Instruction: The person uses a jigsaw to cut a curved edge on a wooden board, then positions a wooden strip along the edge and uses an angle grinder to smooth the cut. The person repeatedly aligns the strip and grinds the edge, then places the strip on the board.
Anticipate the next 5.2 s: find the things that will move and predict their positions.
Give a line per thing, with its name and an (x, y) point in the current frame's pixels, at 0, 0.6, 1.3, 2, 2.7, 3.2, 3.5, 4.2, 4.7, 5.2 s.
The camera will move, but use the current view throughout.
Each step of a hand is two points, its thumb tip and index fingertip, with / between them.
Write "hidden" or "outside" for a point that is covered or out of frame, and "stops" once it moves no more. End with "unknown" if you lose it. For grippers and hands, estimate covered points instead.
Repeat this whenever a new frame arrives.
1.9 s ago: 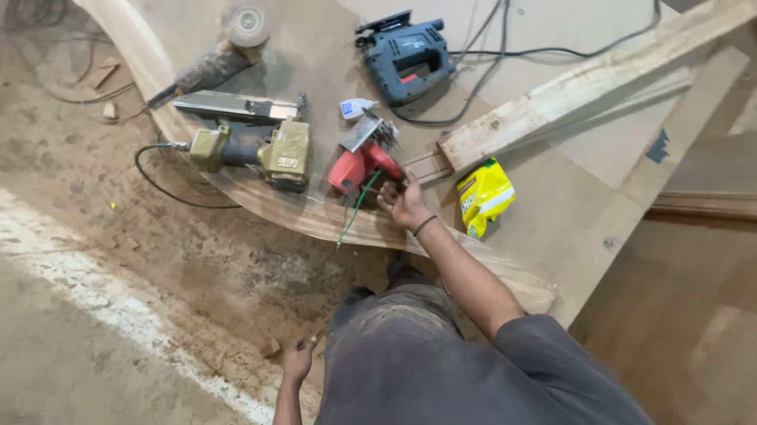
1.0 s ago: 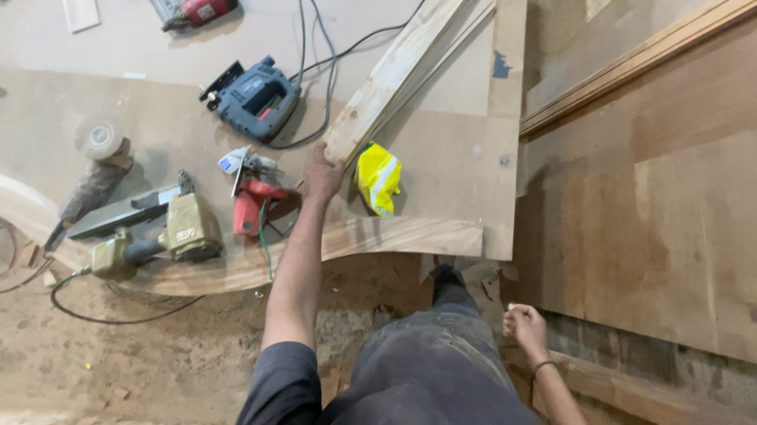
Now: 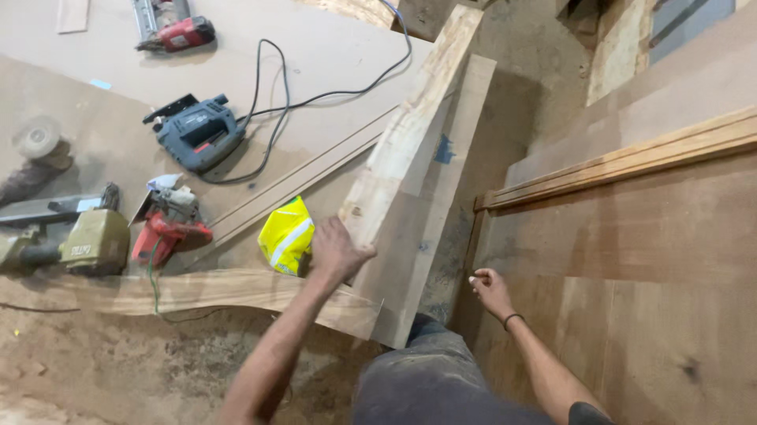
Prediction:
long pale wooden plank: (402, 139) (418, 193) (445, 184) (423, 221) (404, 223) (404, 227) (382, 221) (387, 204) (397, 191) (398, 214)
left hand: (372, 248)/(336, 222) (396, 368)/(357, 334) (387, 366)/(353, 397) outside outside outside outside outside outside outside
right hand: (463, 270)/(469, 266) (450, 236)/(442, 198) (471, 165)/(432, 155) (456, 201)/(399, 189) (434, 218)/(383, 204) (432, 214)/(382, 203) (409, 216)/(360, 202) (418, 122)/(453, 116) (432, 99)/(438, 109) (434, 98)/(435, 108)

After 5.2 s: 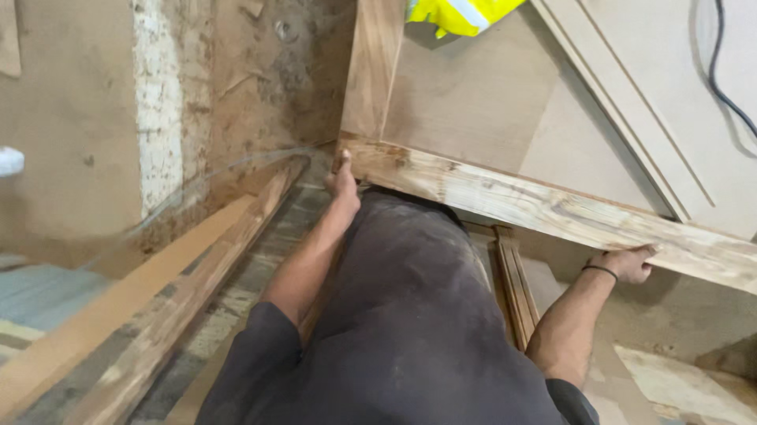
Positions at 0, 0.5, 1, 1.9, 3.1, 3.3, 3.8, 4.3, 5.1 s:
long pale wooden plank: (544, 210) (534, 202) (531, 191) (506, 175) (519, 187) (526, 193) (554, 206) (567, 211) (562, 217)
grooved MDF strip: (597, 65) (597, 65) (597, 65) (597, 65) (597, 65) (597, 65) (597, 65) (597, 65) (665, 34)
left hand: (345, 147)/(344, 157) (353, 139)/(361, 143) (345, 132)/(351, 134) (342, 143)/(347, 146) (371, 149)/(371, 153) (348, 146)/(346, 144) (368, 150)/(370, 154) (369, 150)/(367, 159) (373, 156)/(369, 164)
right hand: (666, 241)/(653, 239) (676, 236)/(659, 233) (665, 221)/(645, 225) (636, 212)/(617, 224) (634, 219)/(621, 217) (639, 217)/(635, 220) (675, 236)/(657, 236) (699, 246)/(691, 257) (727, 167)/outside

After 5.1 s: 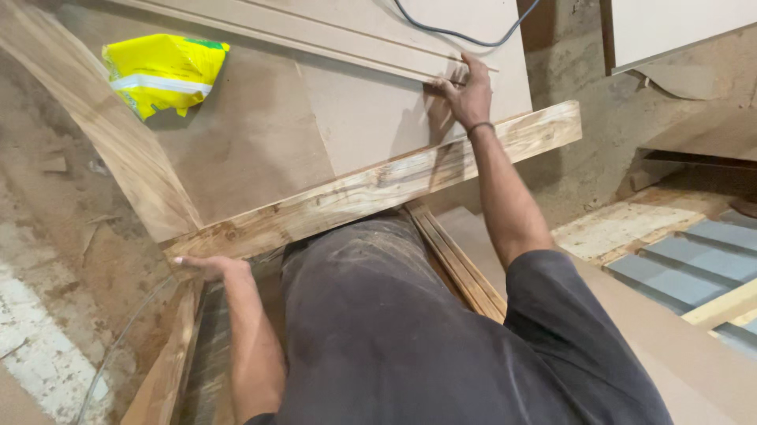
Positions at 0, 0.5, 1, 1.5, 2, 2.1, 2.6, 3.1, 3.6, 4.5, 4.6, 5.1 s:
long pale wooden plank: (384, 185) (398, 192) (399, 200) (409, 203) (385, 207) (386, 206) (379, 196) (374, 164) (382, 170) (391, 203) (390, 201) (397, 201)
grooved MDF strip: (278, 28) (356, 64) stops
left hand: (167, 254)/(189, 256) (164, 266)/(184, 261) (165, 273)/(205, 268) (196, 271)/(210, 274) (217, 270)/(217, 274) (212, 267)/(204, 276) (196, 266)/(190, 274) (167, 234)/(171, 249) (173, 248)/(173, 254) (212, 274)/(215, 280) (210, 269)/(214, 268) (218, 267)/(220, 262)
right hand: (439, 81)/(463, 52) (502, 150)/(501, 160) (511, 157)/(514, 161) (523, 154)/(521, 164) (453, 175)/(492, 142) (425, 218)/(433, 163) (423, 209)/(404, 164) (406, 143)/(411, 124) (422, 156)/(424, 138) (421, 216)/(410, 176) (421, 215)/(411, 170) (430, 206)/(411, 170)

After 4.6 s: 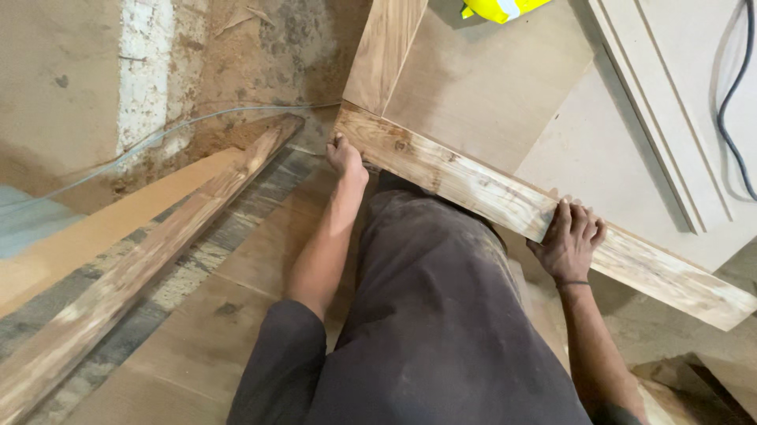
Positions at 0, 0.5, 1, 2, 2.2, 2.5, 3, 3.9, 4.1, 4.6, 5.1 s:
long pale wooden plank: (523, 208) (527, 213) (529, 213) (532, 219) (528, 217) (531, 216) (522, 216) (498, 220) (494, 226) (496, 227) (503, 219)
left hand: (335, 124)/(334, 126) (339, 128)/(342, 125) (342, 126)/(347, 127) (337, 131)/(337, 131) (334, 128)/(340, 128) (336, 130)/(338, 128) (370, 155)/(361, 146) (378, 164)/(385, 168) (373, 170)/(381, 173) (369, 167)/(378, 174) (356, 168)/(351, 162)
right hand: (528, 240)/(565, 200) (542, 240)/(562, 199) (539, 241)/(563, 199) (538, 247)/(566, 205) (539, 244)/(565, 204) (541, 242)/(567, 202) (546, 238)/(567, 202) (557, 273)/(584, 231) (556, 278)/(582, 235) (557, 275)/(581, 236) (543, 262)/(579, 219)

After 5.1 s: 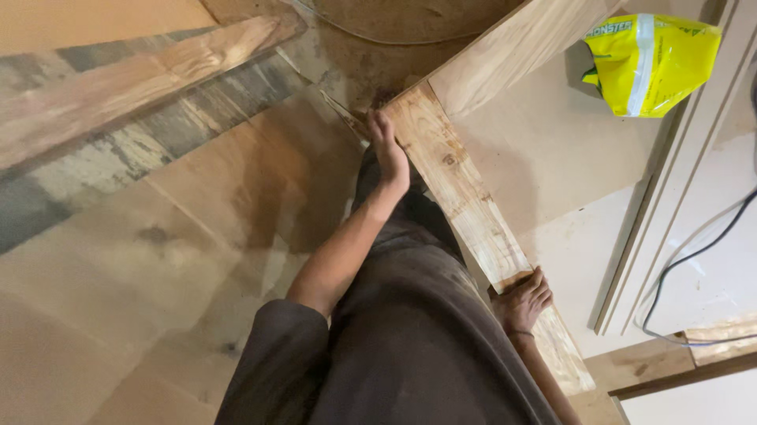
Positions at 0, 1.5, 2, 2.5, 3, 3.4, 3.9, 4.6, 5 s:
long pale wooden plank: (491, 242) (474, 252) (478, 254) (456, 257) (455, 113) (721, 316) (526, 320) (491, 251) (497, 264)
left hand: (385, 116)/(375, 103) (376, 93)/(380, 100) (375, 96)/(363, 101) (398, 175)/(418, 162) (419, 160)/(427, 121) (641, 320)/(641, 279) (441, 278)/(492, 233) (432, 207)/(478, 195) (398, 129)/(354, 98)
right hand: (489, 287)/(541, 269) (498, 312)/(536, 299) (504, 320)/(544, 309) (474, 321)/(510, 314) (504, 279)/(545, 271) (727, 374)/(677, 340) outside (548, 333)/(530, 315) (502, 299)/(556, 297)

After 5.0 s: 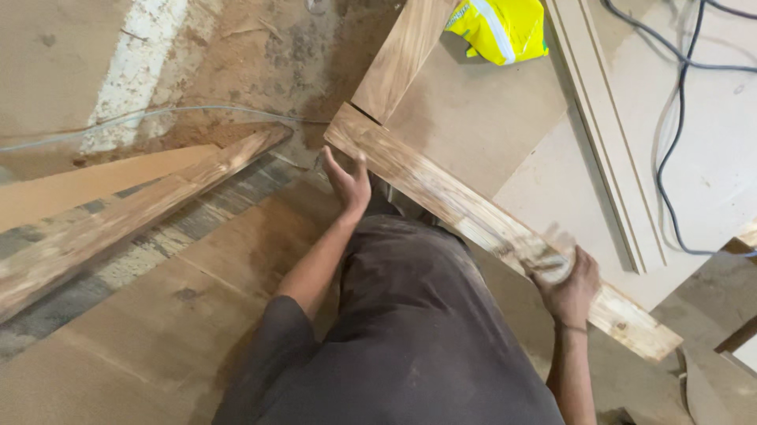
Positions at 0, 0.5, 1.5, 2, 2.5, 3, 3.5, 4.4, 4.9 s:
long pale wooden plank: (497, 230) (490, 229) (491, 230) (498, 245) (510, 255) (504, 249) (503, 246) (510, 255) (527, 277)
left hand: (362, 149)/(321, 139) (341, 120)/(338, 121) (358, 143)/(359, 146) (349, 147)/(349, 150) (341, 136)/(343, 142) (324, 122)/(327, 127) (330, 119)/(333, 129) (354, 148)/(336, 140) (352, 165)/(347, 172)
right hand: (529, 272)/(578, 248) (505, 265)/(536, 229) (507, 265)/(537, 229) (497, 271)/(550, 253) (615, 316)/(602, 323) (620, 325)/(607, 301) (620, 312)/(606, 284) (586, 282)/(581, 325) (601, 291)/(604, 311)

